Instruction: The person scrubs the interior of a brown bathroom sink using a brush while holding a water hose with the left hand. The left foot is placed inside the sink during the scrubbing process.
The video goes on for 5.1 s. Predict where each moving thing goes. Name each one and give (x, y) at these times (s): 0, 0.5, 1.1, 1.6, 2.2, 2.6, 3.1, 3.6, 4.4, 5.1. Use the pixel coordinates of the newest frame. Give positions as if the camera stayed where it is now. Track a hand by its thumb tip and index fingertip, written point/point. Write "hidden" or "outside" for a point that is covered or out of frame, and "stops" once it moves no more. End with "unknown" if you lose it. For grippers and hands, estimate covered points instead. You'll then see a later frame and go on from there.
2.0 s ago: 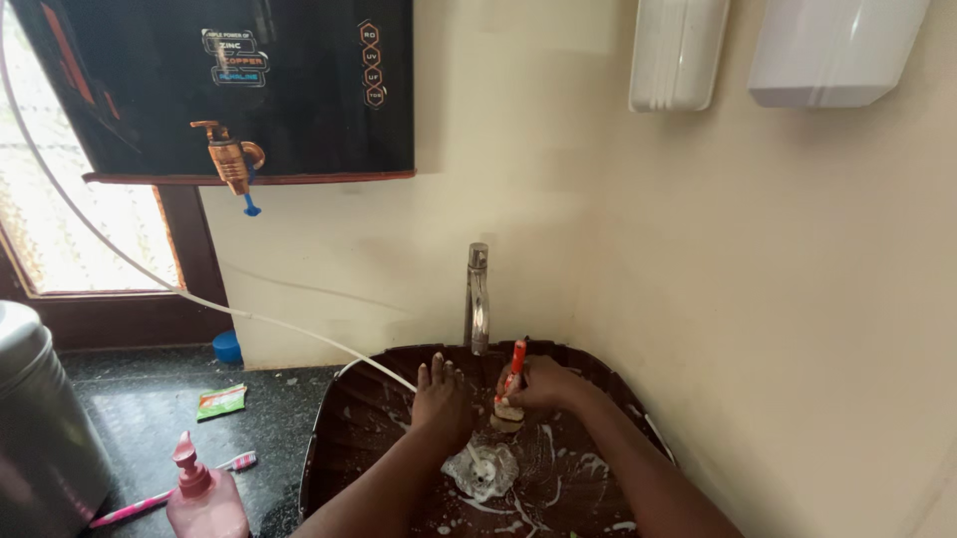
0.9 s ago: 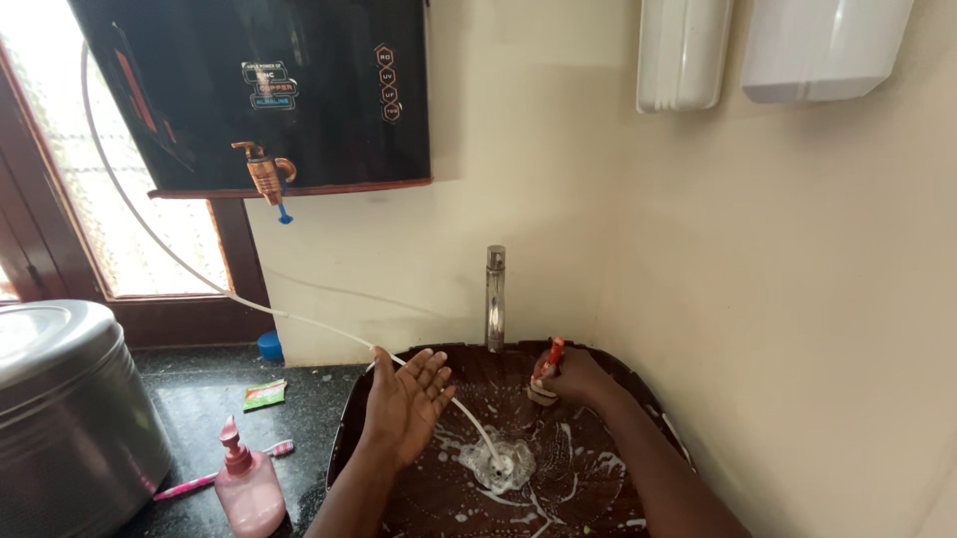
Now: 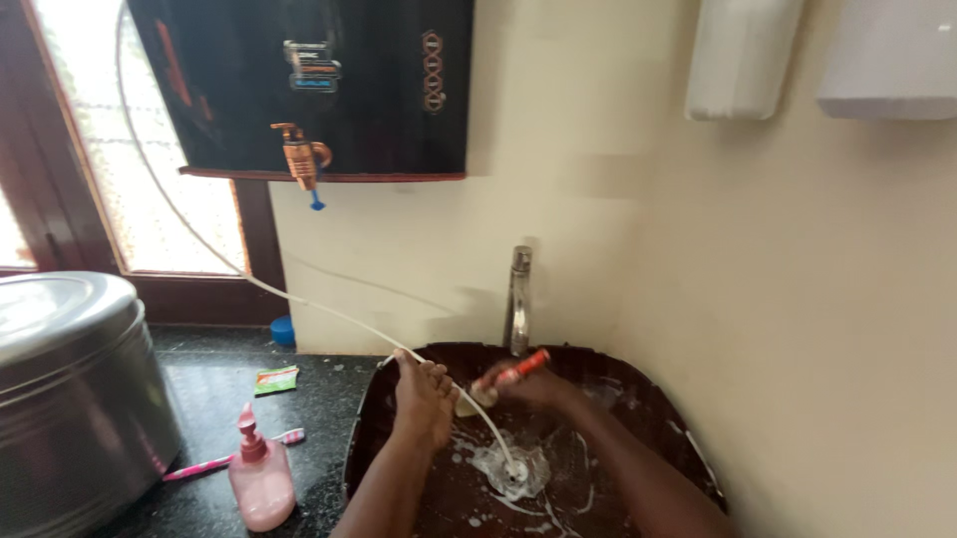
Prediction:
red-handled paintbrush: (501, 381) (566, 357) (608, 356) (639, 399) (662, 433) (627, 406) (635, 469) (491, 473) (625, 466) (654, 494)
left hand: (395, 350)/(435, 357) (414, 352)/(444, 360) (412, 352)/(441, 362) (416, 352)/(442, 360) (418, 351)/(444, 360) (424, 353)/(442, 362) (427, 352)/(448, 359) (420, 350)/(438, 358) (421, 351)/(439, 359) (428, 353)/(443, 360)
right hand: (493, 389)/(485, 385) (558, 367)/(556, 361) (598, 361)/(596, 359) (626, 391)/(638, 408) (645, 417)/(660, 437) (623, 406)/(619, 399) (620, 457)/(632, 454) (503, 440)/(504, 444) (632, 439)/(676, 367) (666, 465)/(660, 456)

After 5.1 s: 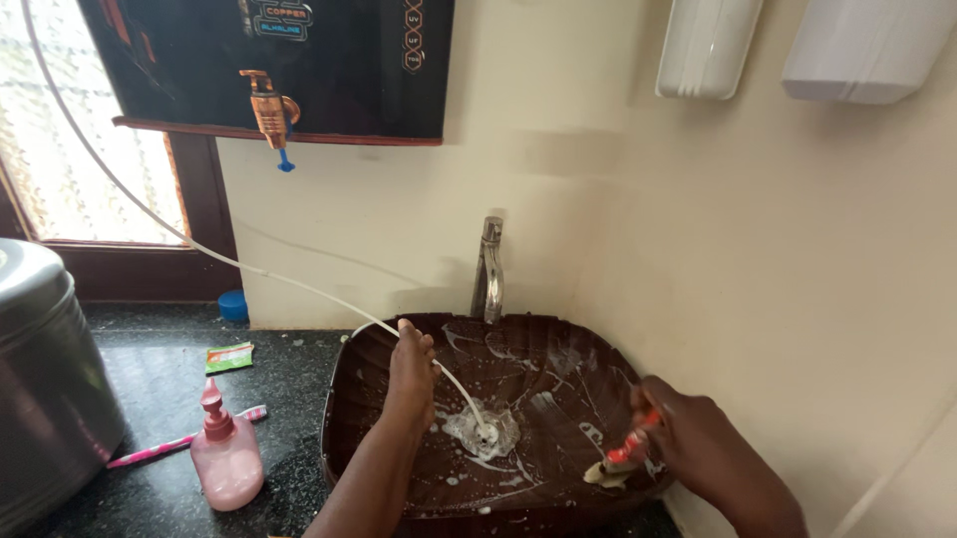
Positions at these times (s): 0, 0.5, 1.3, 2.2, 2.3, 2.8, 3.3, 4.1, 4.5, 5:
red-handled paintbrush: (628, 445) (621, 440) (565, 391) (578, 377) (580, 382) (455, 372) (589, 355) (595, 357) (458, 378) (447, 344)
left hand: (402, 325)/(414, 333) (401, 326)/(414, 332) (400, 327)/(410, 333) (402, 327)/(410, 333) (402, 327)/(411, 335) (392, 325)/(402, 334) (401, 327)/(407, 336) (399, 326)/(404, 332) (387, 327)/(396, 335) (360, 330)/(368, 334)
right hand: (638, 418)/(632, 411) (624, 424)/(631, 422) (571, 387)/(565, 382) (577, 377)/(591, 373) (592, 390)/(611, 395) (482, 403)/(489, 405) (600, 388)/(606, 392) (606, 389)/(612, 392) (483, 402)/(488, 401) (472, 365)/(478, 363)

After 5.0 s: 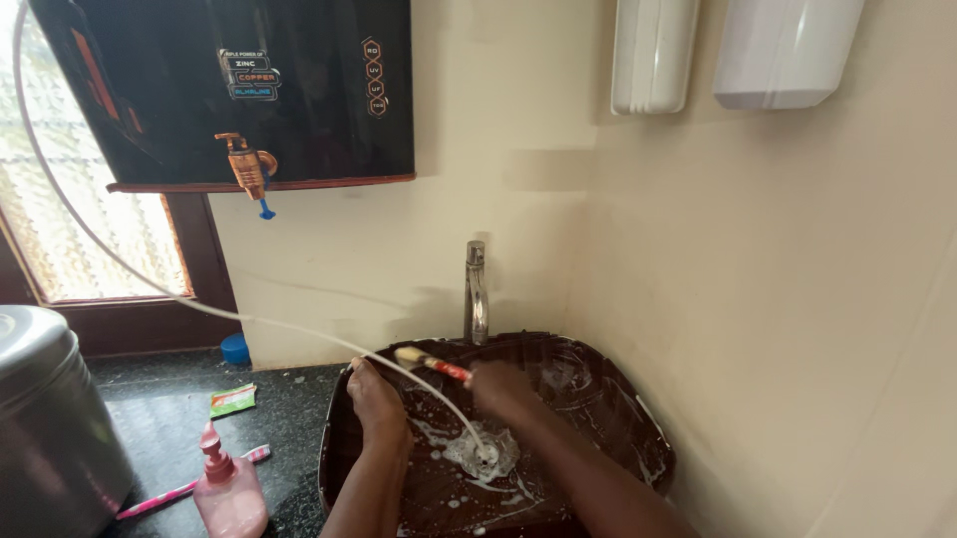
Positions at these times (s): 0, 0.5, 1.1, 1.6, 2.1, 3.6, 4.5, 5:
red-handled paintbrush: (443, 368) (456, 434) (426, 437) (421, 418) (466, 419) (479, 429) (450, 415) (459, 409)
left hand: (354, 360)/(363, 364) (349, 359)/(362, 360) (341, 362)/(365, 362) (335, 361)/(354, 359) (360, 329)/(382, 349) (361, 352)/(391, 355) (363, 344)/(392, 345) (366, 341)/(395, 345)
right hand: (469, 386)/(475, 384) (493, 442)/(507, 447) (447, 443)/(447, 440) (442, 439)/(444, 436) (499, 423)/(499, 422) (486, 402)/(487, 396) (447, 416)/(446, 412) (457, 429)/(438, 419)

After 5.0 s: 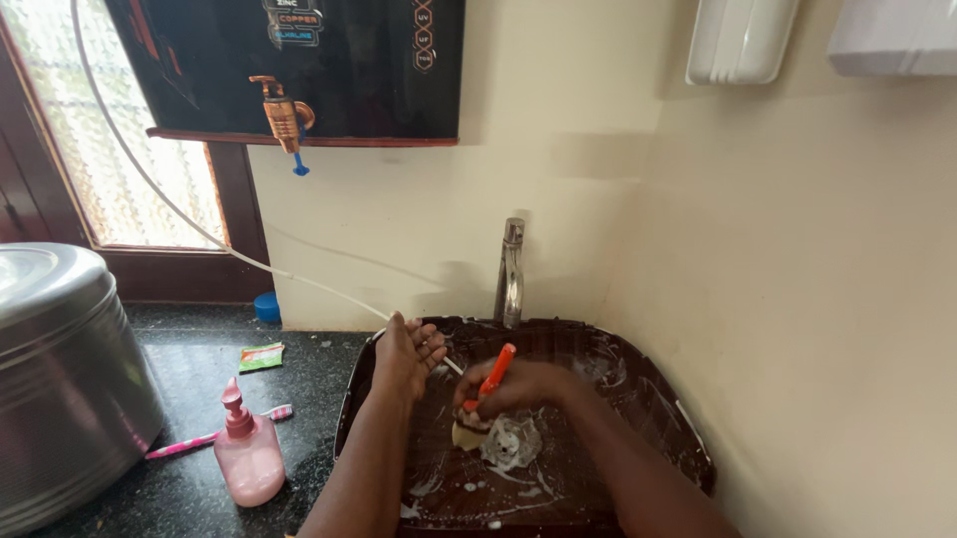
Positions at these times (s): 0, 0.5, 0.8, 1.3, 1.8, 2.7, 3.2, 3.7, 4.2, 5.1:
red-handled paintbrush: (483, 398) (539, 378) (531, 374) (536, 381) (535, 375) (530, 386) (523, 374) (533, 368) (536, 364) (529, 370)
thin white water hose: (256, 265) (260, 262) (268, 262) (264, 264) (271, 264) stops
left hand: (394, 316)/(423, 323) (398, 313)/(423, 323) (397, 314)/(424, 324) (397, 317)/(422, 327) (437, 302)/(454, 317) (436, 301)/(459, 313) (432, 301)/(455, 313) stops
right hand: (479, 419)/(459, 405) (536, 388)/(517, 386) (528, 390)/(511, 388) (526, 388)/(513, 388) (526, 393)/(513, 386) (533, 402)/(508, 401) (523, 396)/(499, 391) (529, 389)/(505, 383) (529, 384)/(509, 379) (524, 394)/(499, 388)

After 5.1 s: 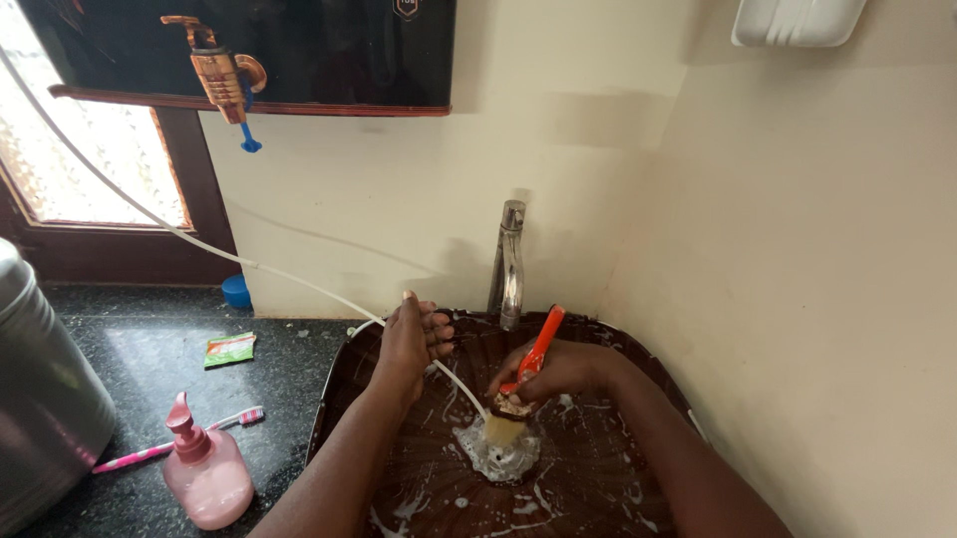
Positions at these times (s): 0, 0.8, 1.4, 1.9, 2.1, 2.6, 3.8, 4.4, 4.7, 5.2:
red-handled paintbrush: (525, 378) (542, 404) (551, 381) (546, 387) (555, 359) (543, 370) (527, 375) (501, 401) (515, 384) (564, 376)
right hand: (519, 407)/(490, 398) (540, 429)/(522, 427) (546, 399)/(532, 395) (543, 401)/(524, 399) (550, 375)/(532, 370) (536, 386)/(519, 379) (519, 403)/(497, 392) (503, 427)/(476, 421) (513, 419)/(487, 410) (559, 398)/(545, 391)

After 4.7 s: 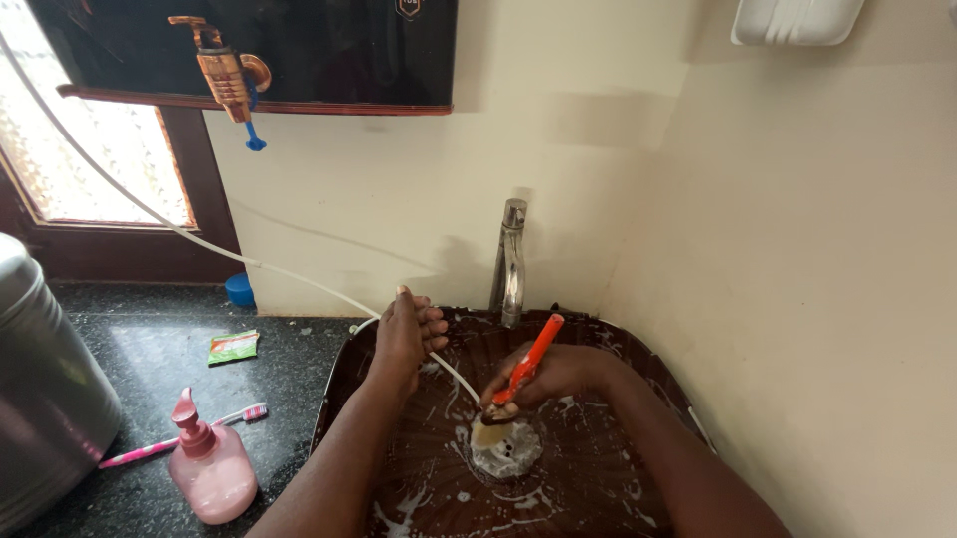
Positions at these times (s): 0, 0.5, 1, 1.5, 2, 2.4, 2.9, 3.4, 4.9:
red-handled paintbrush: (516, 383) (564, 375) (542, 398) (548, 403) (568, 361) (578, 359) (523, 360) (507, 367) (549, 351)
right hand: (513, 417)/(487, 408) (559, 397)/(545, 390) (529, 407)/(529, 406) (549, 420)/(532, 417) (556, 376)/(549, 367) (580, 341)/(581, 342) (529, 337)/(529, 340) (514, 345)/(511, 345) (550, 326)/(552, 328)

